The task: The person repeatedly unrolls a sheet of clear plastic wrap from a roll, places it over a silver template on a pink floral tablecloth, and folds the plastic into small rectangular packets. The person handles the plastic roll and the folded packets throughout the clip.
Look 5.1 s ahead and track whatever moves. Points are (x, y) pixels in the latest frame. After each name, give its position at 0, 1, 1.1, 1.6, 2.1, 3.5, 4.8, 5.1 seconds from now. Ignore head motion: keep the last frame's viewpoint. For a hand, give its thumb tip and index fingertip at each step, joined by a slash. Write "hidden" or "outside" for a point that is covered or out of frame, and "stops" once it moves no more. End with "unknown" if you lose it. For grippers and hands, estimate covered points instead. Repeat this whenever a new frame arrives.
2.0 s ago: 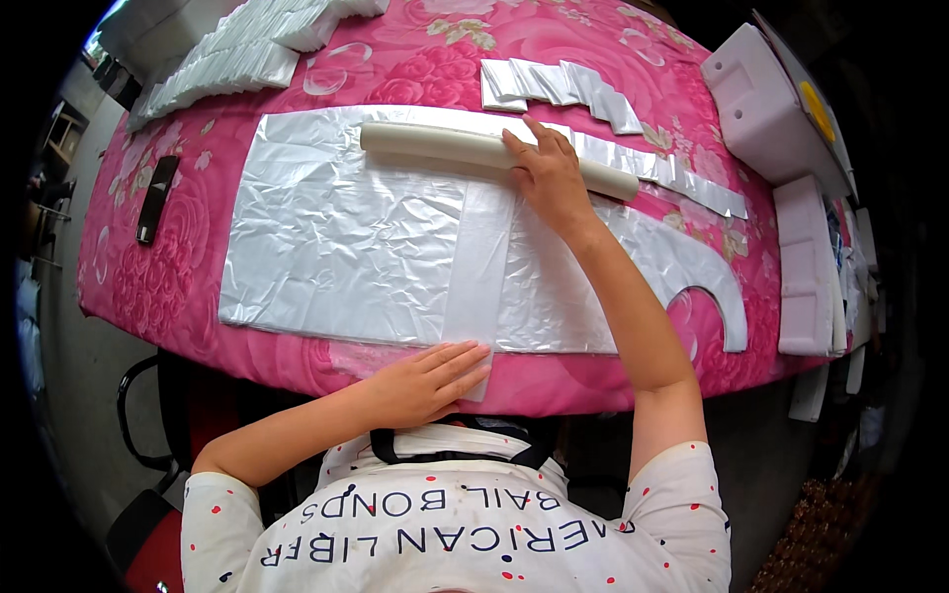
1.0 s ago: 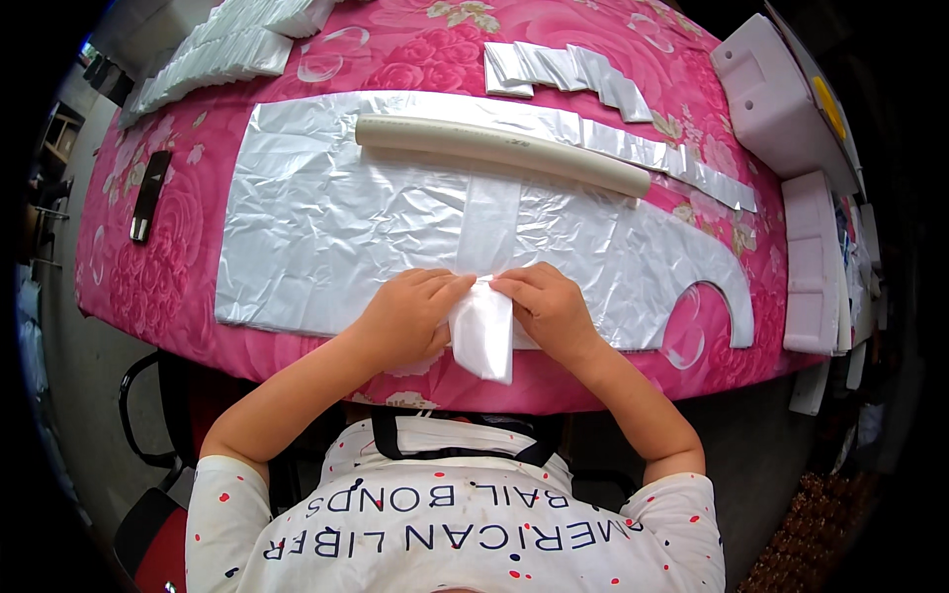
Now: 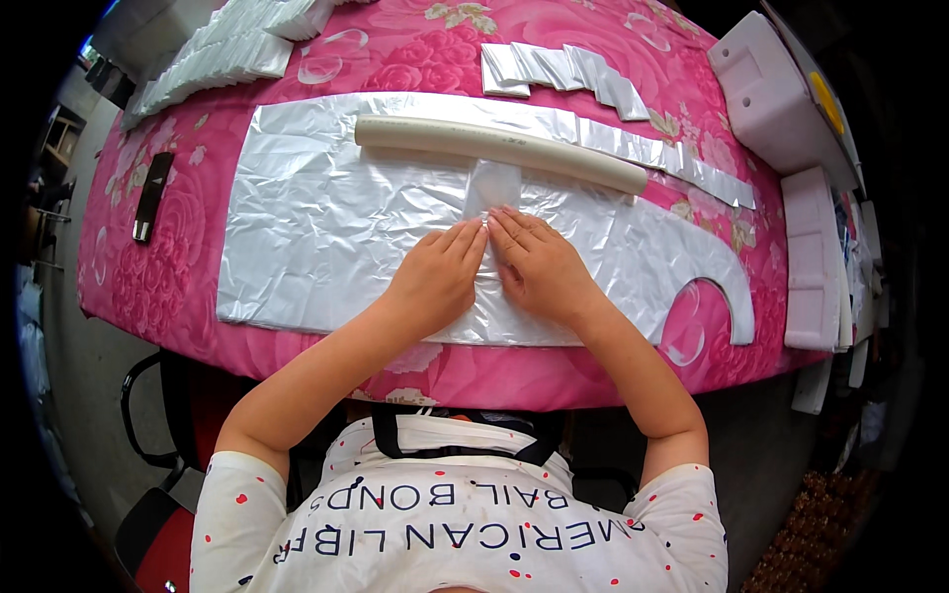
white plastic tube: (504, 145) (504, 145) (504, 145) (504, 145) (504, 145) (504, 145) (505, 255) (517, 259)
folded translucent plastic sheet: (491, 215) (487, 244) (487, 242) (501, 244) (492, 230) (643, 74) (633, 98) (633, 98)
translucent apron-shaped plastic sheet: (415, 219) (415, 219) (415, 219) (415, 219) (415, 219) (415, 219) (415, 219) (580, 243)
left hand: (470, 274)/(482, 229) (471, 257)/(447, 206) (472, 251)/(442, 201) (512, 292)/(494, 211) (517, 328)/(512, 261) (276, 587)/(573, 496) (525, 326)/(534, 271) (538, 334)/(547, 284)
right hand: (510, 263)/(491, 223) (511, 254)/(511, 265) (511, 250)/(511, 265) (506, 247)/(512, 264) (522, 269)/(536, 254) (642, 82)/(652, 71) (680, 262)/(689, 239) (727, 279)/(730, 276)

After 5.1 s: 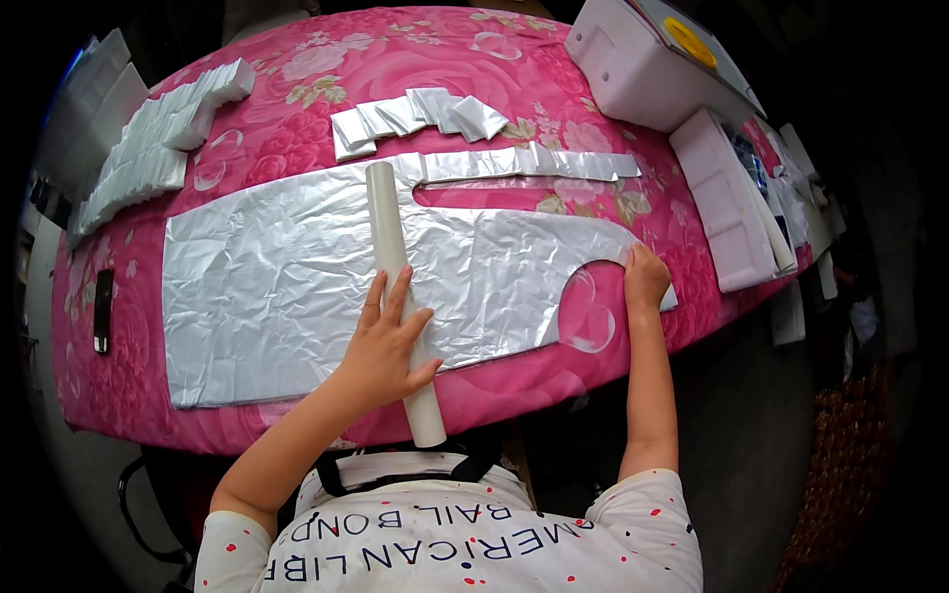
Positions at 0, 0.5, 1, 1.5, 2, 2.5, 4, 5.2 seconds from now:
white plastic tube: (399, 301) (397, 299) (397, 299) (397, 299) (397, 299) (410, 303) (416, 305) (280, 311)
translucent apron-shaped plastic sheet: (430, 271) (475, 282) (416, 303) (422, 322) (354, 313) (340, 275) (316, 261) (295, 276)
left hand: (434, 363)/(428, 315) (434, 337)/(435, 312) (379, 318)/(389, 322) (386, 329)/(386, 331) (236, 319)/(238, 323) (373, 319)/(370, 275) (405, 321)/(394, 273) (180, 274)/(202, 261)
right hand: (633, 253)/(636, 250) (444, 353)/(452, 340) (479, 345)/(453, 326) (499, 308)/(464, 308) (559, 327)/(564, 317) (426, 425)/(456, 426) (212, 295)/(218, 277) (221, 404)/(223, 390)

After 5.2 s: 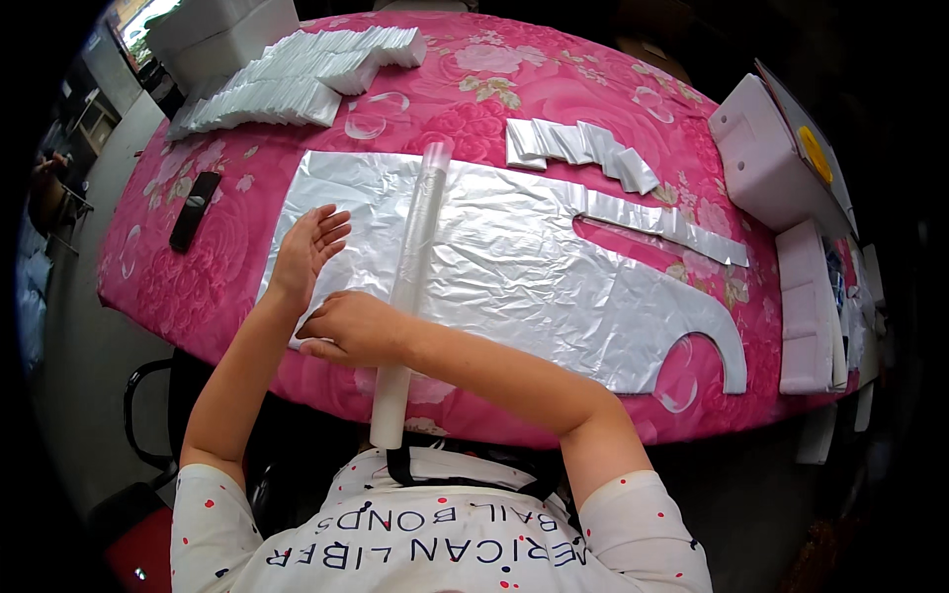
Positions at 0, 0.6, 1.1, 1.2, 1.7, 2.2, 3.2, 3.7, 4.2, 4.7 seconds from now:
white plastic tube: (409, 285) (314, 265) (348, 257) (387, 238) (478, 246) (491, 257) (420, 376) (422, 435) (496, 329) (494, 333)
translucent apron-shaped plastic sheet: (412, 255) (323, 228) (351, 203) (395, 198) (490, 221) (506, 230) (454, 338) (558, 290) (507, 285) (500, 289)
left hand: (312, 211)/(336, 207) (302, 381)/(274, 343) (322, 403)/(383, 368) (377, 388)/(405, 358) (454, 375)/(448, 364) (447, 400)/(454, 387) (388, 430)/(402, 437) (348, 466)/(363, 446) (459, 392)/(476, 358) (483, 444)/(496, 380)
right hand: (316, 353)/(319, 341) (282, 285)/(278, 243) (326, 233)/(323, 208) (358, 232)/(363, 202) (443, 268)/(448, 232) (449, 279)/(459, 250) (520, 254)/(521, 262) (635, 216)/(632, 221) (543, 218)/(545, 226) (511, 335)/(514, 299)

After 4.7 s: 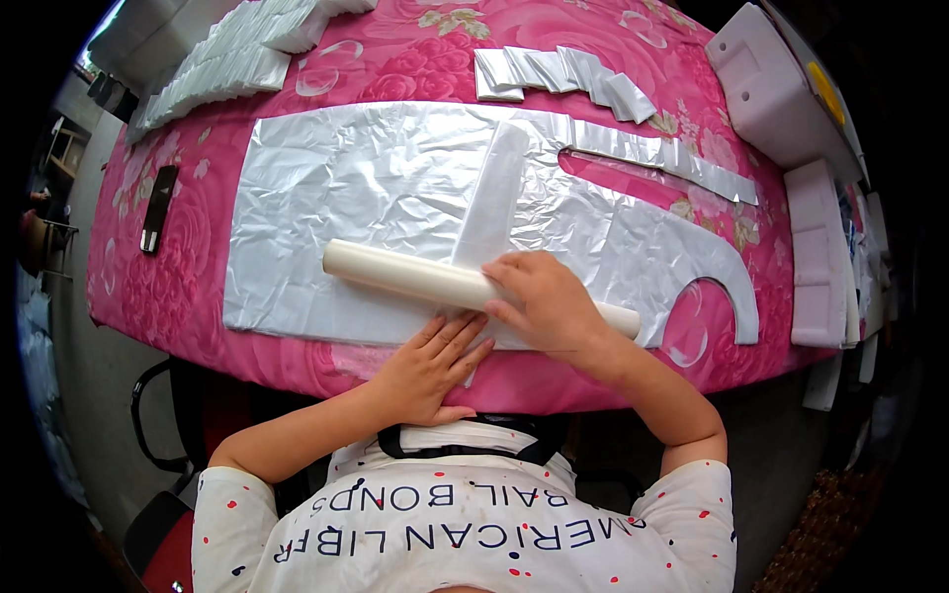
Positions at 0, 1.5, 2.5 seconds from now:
white plastic tube: (477, 289) (494, 153) (494, 153)
translucent apron-shaped plastic sheet: (483, 237) (476, 269) (485, 223)
left hand: (477, 410)/(487, 339) (455, 398)/(460, 375) (485, 310)/(480, 240)
right hand: (498, 290)/(498, 249) (506, 317)/(476, 292) (498, 254)/(506, 268)

